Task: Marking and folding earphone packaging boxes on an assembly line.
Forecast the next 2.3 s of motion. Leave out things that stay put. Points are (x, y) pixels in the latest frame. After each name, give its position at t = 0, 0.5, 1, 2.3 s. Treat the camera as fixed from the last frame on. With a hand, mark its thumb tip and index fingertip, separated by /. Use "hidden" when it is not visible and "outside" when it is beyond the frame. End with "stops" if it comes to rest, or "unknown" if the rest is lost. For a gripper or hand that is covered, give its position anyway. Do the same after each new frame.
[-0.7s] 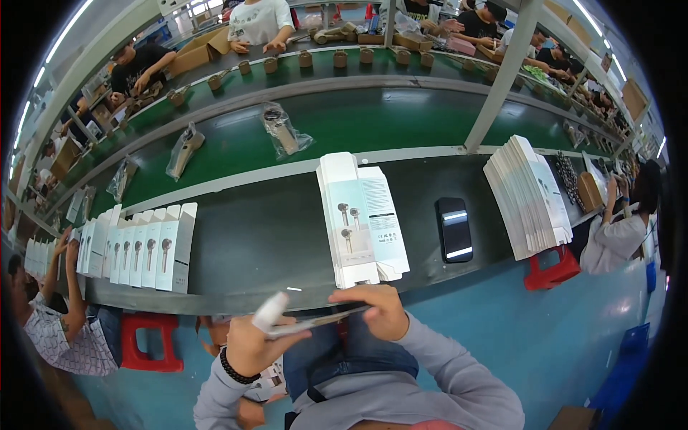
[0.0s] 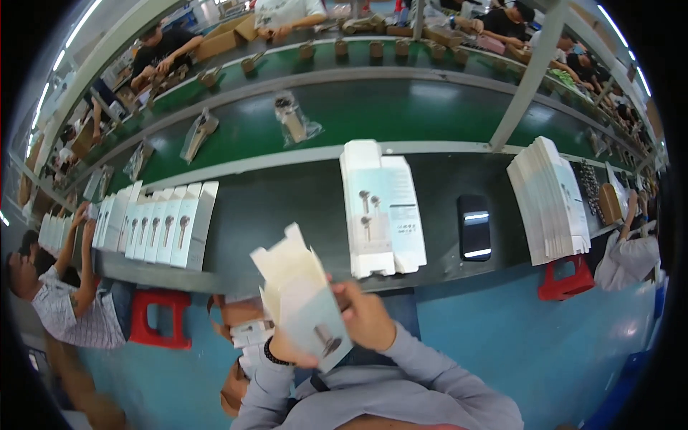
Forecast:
white and pale blue earphone box: (304, 304) (328, 300) (334, 307) (213, 232)
left hand: (309, 357)/(302, 270) (314, 346)/(289, 280) (335, 313)/(300, 279) (203, 267)/(165, 254)
right hand: (338, 317)/(336, 286) (336, 319)/(336, 269) (352, 315)/(355, 281) (356, 278)/(363, 234)

